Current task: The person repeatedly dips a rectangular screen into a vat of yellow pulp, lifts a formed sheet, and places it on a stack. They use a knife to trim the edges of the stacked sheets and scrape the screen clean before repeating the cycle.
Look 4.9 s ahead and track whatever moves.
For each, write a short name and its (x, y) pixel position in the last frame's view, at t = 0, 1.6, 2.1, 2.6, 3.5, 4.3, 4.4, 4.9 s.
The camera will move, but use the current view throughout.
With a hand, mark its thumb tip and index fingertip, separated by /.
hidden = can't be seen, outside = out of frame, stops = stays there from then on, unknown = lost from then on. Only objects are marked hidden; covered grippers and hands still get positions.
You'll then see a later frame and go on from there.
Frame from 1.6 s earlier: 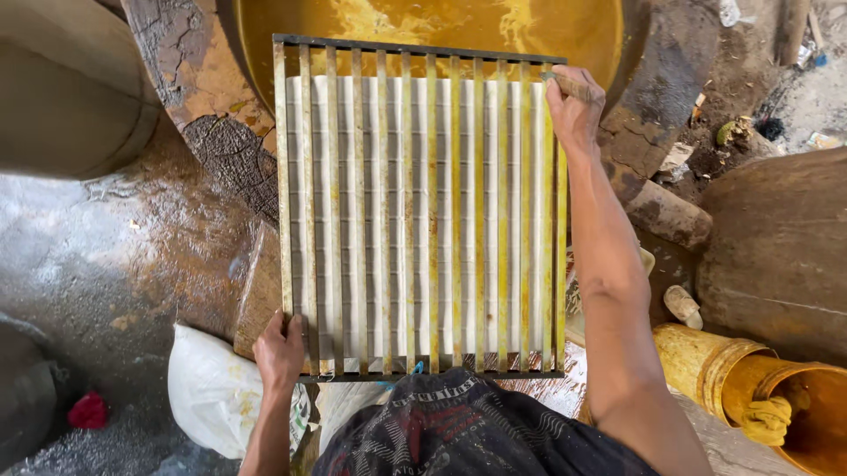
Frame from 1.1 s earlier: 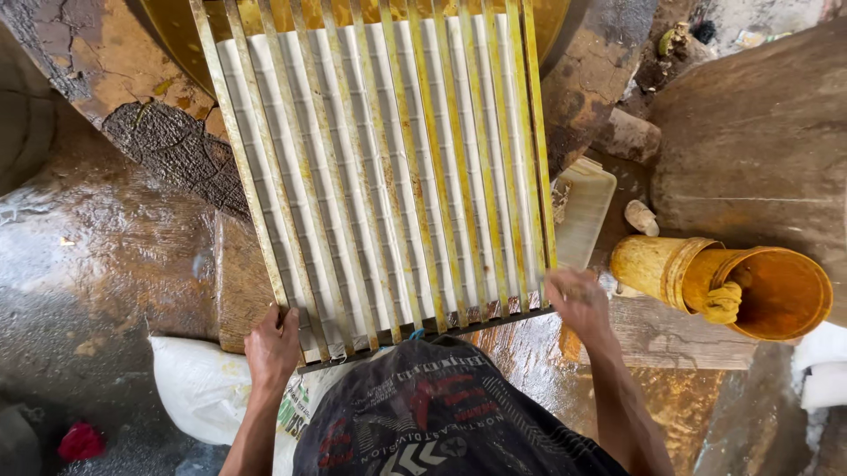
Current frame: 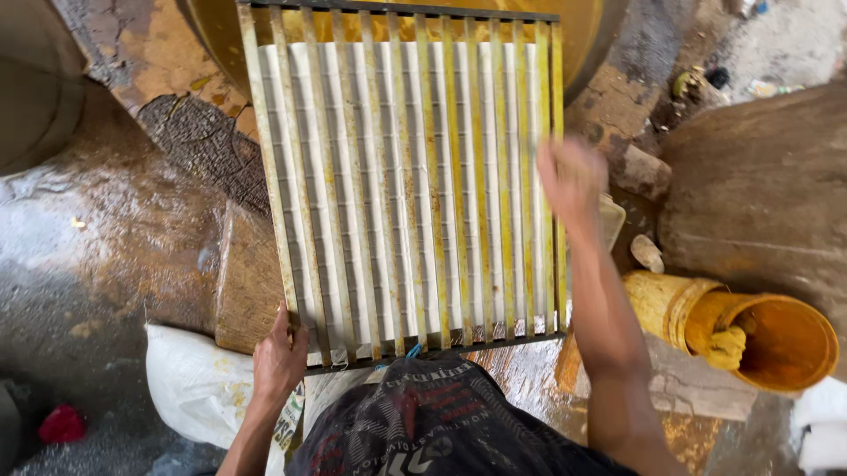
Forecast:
slatted metal cutting guide: (413, 182) (417, 179) (419, 187) (423, 183) (429, 183) (429, 179) (431, 177) (424, 180)
wooden-handled knife: (562, 165) (513, 178) (496, 320) (452, 68) (454, 226) (436, 289) (426, 338) (382, 135)
left hand: (302, 330)/(281, 299) (312, 350)/(296, 325) (313, 352)/(298, 324) (314, 354)/(296, 324) (320, 354)/(306, 325) (324, 351)/(332, 337) (326, 351)/(332, 338) (324, 355)/(311, 324)
right hand: (540, 141)/(541, 166) (485, 158)/(489, 174) (470, 288)/(481, 309) (419, 55)/(426, 64) (418, 208)/(433, 227) (404, 276)/(417, 291) (407, 322)/(414, 335) (344, 124)/(364, 154)

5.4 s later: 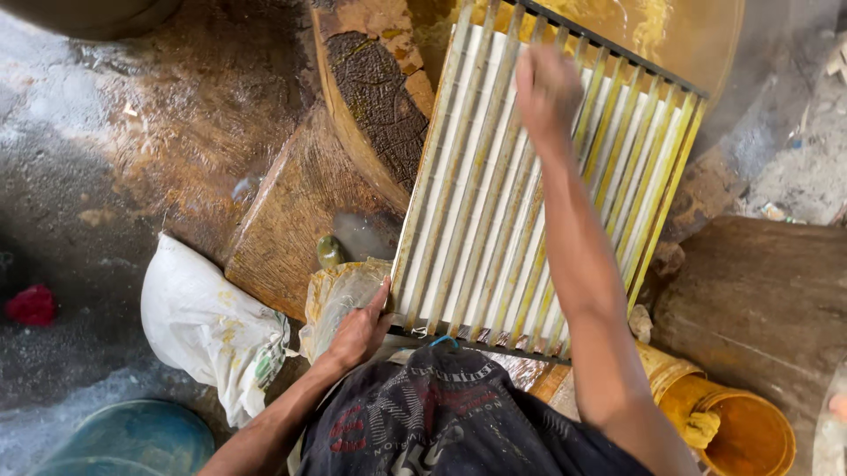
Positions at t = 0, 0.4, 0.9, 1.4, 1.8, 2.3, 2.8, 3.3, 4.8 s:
slatted metal cutting guide: (536, 188) (540, 192) (538, 184) (552, 203) (547, 217) (636, 205) (544, 212) (540, 220) (554, 262)
wooden-handled knife: (551, 77) (461, 310) (498, 87) (544, 365) (506, 368) (675, 348) (672, 230) (667, 212) (446, 330)
left hand: (391, 318)/(383, 275) (394, 320)/(388, 275) (394, 318)/(389, 273) (469, 131)/(483, 90) outside outside/(442, 2) (345, 226)/(339, 227) (357, 226)/(344, 231) (422, 405)/(433, 402)
right hand: (520, 61)/(515, 75) (440, 278)/(453, 297) (466, 53)/(465, 82) (521, 339)/(507, 336) (526, 342)/(507, 332) (657, 334)/(656, 335) (664, 224)/(657, 225) (653, 215)/(644, 218) (406, 342)/(396, 339)

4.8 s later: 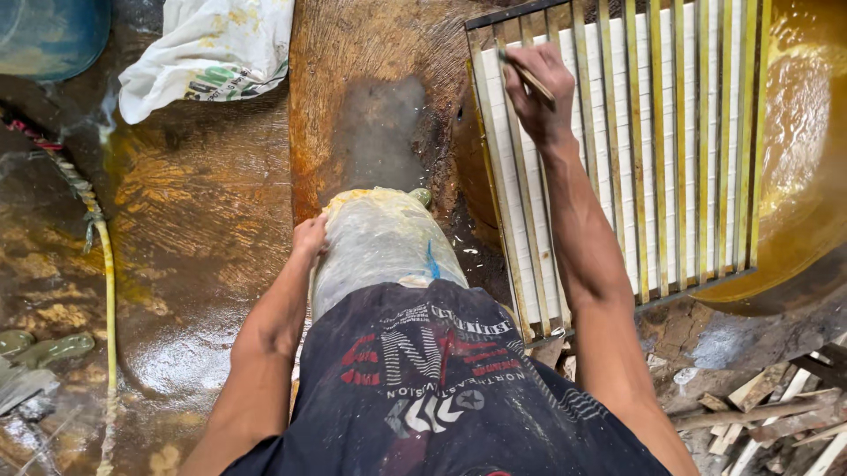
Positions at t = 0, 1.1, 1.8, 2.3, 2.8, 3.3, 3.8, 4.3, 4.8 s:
wooden-handled knife: (527, 77) (559, 131) (576, 53) (620, 328) (603, 145) (651, 145) (652, 314) (651, 52) (696, 232)
left hand: (333, 195)/(337, 211) (374, 218)/(366, 214) (479, 187)/(456, 148) (499, 203)/(483, 153) (494, 204)/(481, 155) (491, 203)/(482, 155) (490, 204)/(480, 157) (485, 203)/(473, 156) (483, 202)/(471, 156)
right hand: (497, 37)/(495, 24) (529, 89)/(524, 89) (551, 29)/(545, 29) (594, 302)/(591, 301) (586, 125)/(583, 121) (624, 114)/(621, 121) (627, 288)/(626, 283) (632, 30)/(626, 38) (668, 205)/(661, 208)

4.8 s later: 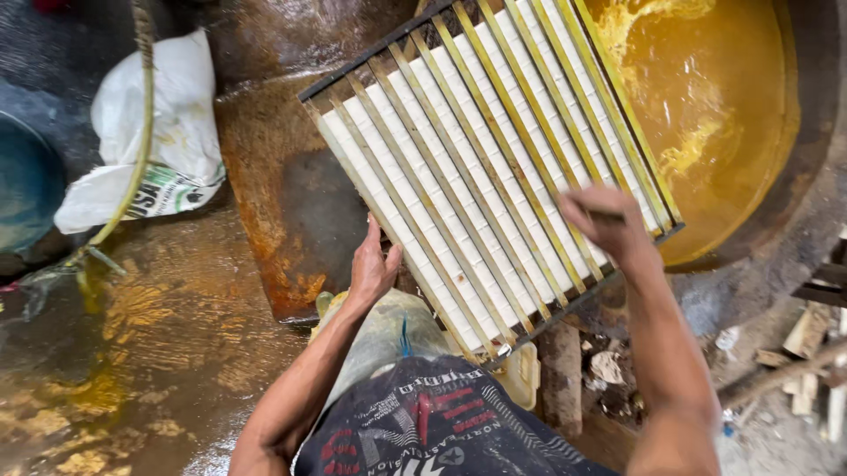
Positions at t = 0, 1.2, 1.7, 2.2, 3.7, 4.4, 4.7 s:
wooden-handled knife: (596, 213) (525, 77) (603, 151) (609, 193) outside (695, 236) (565, 332)
left hand: (398, 245)/(372, 206) (391, 245)/(362, 207) (390, 245)/(362, 207) (390, 246)/(363, 209) (386, 247)/(357, 209) (368, 220)/(360, 200) (351, 66)/(330, 50)
right hand: (559, 196)/(556, 200) (505, 60)/(512, 70) (582, 140)/(580, 136) (594, 182)/(596, 181) outside (686, 236)/(685, 230) (566, 335)/(567, 332)

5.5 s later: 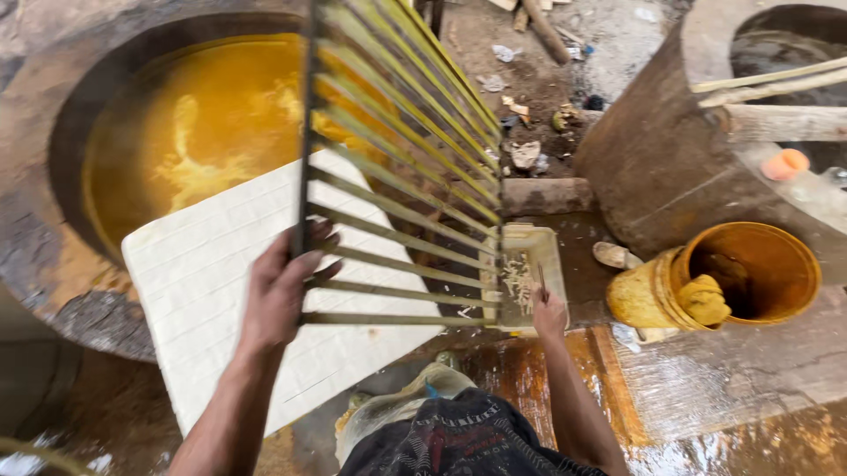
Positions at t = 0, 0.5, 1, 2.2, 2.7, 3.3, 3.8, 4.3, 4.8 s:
slatted metal cutting guide: (404, 178) (479, 197) (459, 250) hidden hidden hidden hidden hidden hidden
wooden-handled knife: (541, 283) (621, 419) (582, 299) (437, 199) (437, 199) (437, 199) (437, 199) (437, 199) hidden
white tofu slab: (258, 297) (258, 297) (258, 297) (293, 284) (271, 265) (244, 199) (211, 124) (173, 181) hidden
yellow wooden board: hidden hidden hidden hidden (333, 330) (273, 222) (247, 156) (175, 191) outside
left hand: (313, 259)/(318, 229) (482, 232)/(476, 220) (493, 268)/(487, 261) (235, 446)/(244, 418) (158, 380)/(188, 361) (143, 236)/(163, 233) (120, 151)/(147, 153) outside outside
right hand: (531, 276)/(534, 288) (618, 413)/(616, 418) (575, 292)/(577, 283) (470, 298)/(455, 297) (470, 252)/(455, 262) (380, 169)/(367, 179) (345, 120)/(334, 129) (375, 238)/(365, 247) (288, 256)/(280, 258)

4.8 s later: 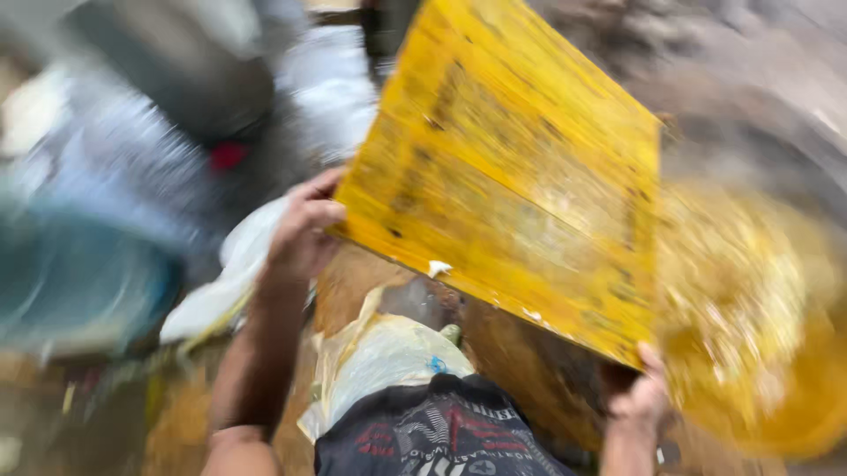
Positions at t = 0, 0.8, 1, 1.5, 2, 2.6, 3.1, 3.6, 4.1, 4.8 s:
yellow wooden board: (516, 178) outside outside outside outside outside outside outside hidden hidden
left hand: (338, 213)/(370, 174) outside outside outside outside outside outside outside outside outside
right hand: (642, 344)/(633, 331) (144, 337)/(147, 347) (28, 366)/(37, 373) outside outside outside outside outside outside outside

